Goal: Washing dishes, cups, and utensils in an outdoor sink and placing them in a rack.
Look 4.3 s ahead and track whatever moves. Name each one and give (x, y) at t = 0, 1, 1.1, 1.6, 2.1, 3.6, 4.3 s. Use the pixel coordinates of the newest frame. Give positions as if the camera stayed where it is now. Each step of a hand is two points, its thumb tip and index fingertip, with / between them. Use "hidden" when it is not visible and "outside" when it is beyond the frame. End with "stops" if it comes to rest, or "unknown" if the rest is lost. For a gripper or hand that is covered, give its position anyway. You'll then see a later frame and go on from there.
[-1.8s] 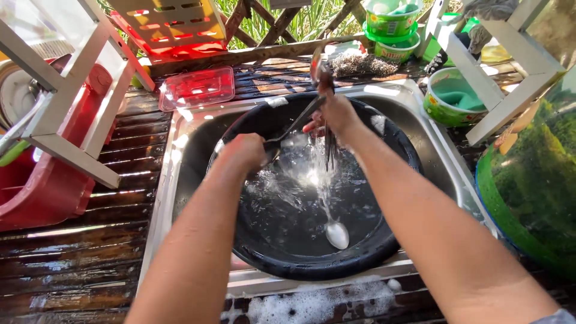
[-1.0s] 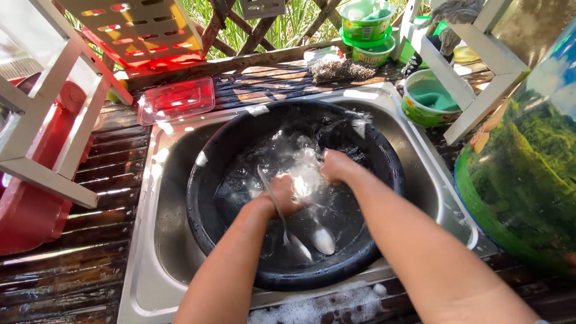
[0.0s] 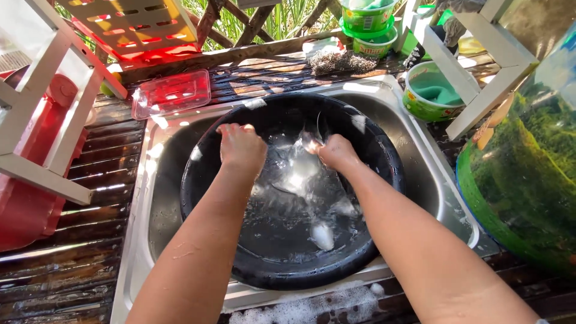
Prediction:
bunch of metal spoons: (326, 146) (306, 135) (309, 143) (284, 150) (141, 102) outside hidden
metal spoon: (320, 229) (224, 149) (228, 160) (241, 153) hidden hidden hidden
clear rectangular plastic lid: (171, 94) (171, 94) (171, 94) (171, 94) (171, 94) (171, 94) (153, 103)
left hand: (258, 162)/(260, 154) (245, 147)/(248, 154) (250, 165)/(249, 162) (248, 154)/(252, 148) (105, 78)/(138, 72) outside (168, 130)/(167, 109)
right hand: (313, 149)/(325, 151) (297, 143)/(303, 145) (301, 152)/(305, 150) (278, 157)/(278, 162) (121, 125)/(131, 95) outside (315, 125)/(310, 124)

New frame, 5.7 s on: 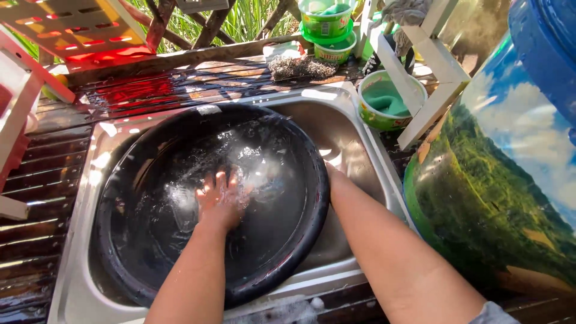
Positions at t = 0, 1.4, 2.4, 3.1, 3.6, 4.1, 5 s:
clear rectangular plastic lid: (214, 184) (232, 211) (226, 198) (235, 194) outside outside outside
round black plastic basin: (212, 205) (228, 211) stops
metal spoon: hidden hidden (279, 203) (223, 180) outside outside hidden
left hand: (249, 192)/(231, 167) (204, 188)/(188, 190) (196, 189)/(188, 178) (191, 186)/(191, 185) outside outside (118, 157)/(92, 135)
right hand: (313, 168)/(314, 163) (243, 175)/(247, 172) (263, 169)/(268, 155) (214, 160)/(214, 159) outside outside (238, 137)/(224, 137)

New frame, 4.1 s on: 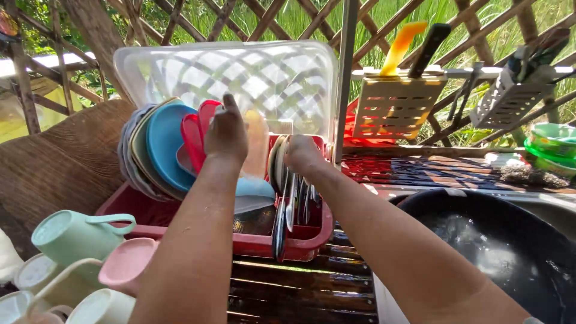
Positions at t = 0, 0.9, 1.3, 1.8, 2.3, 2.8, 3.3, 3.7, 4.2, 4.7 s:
clear rectangular plastic lid: (253, 146) (289, 159) stops
left hand: (248, 124)/(228, 102) (389, 205)/(369, 184) (414, 191)/(416, 175) (487, 189)/(490, 185) (530, 207)/(539, 212) (530, 255)/(546, 267) (484, 299)/(474, 305) outside/(436, 294) outside outside
right hand: (286, 152)/(287, 151) (462, 215)/(448, 212) (499, 221)/(493, 217) (514, 258)/(505, 247) (564, 205)/(556, 195) outside outside (548, 275)/(535, 276) (549, 321)/outside (545, 248)/(527, 250)

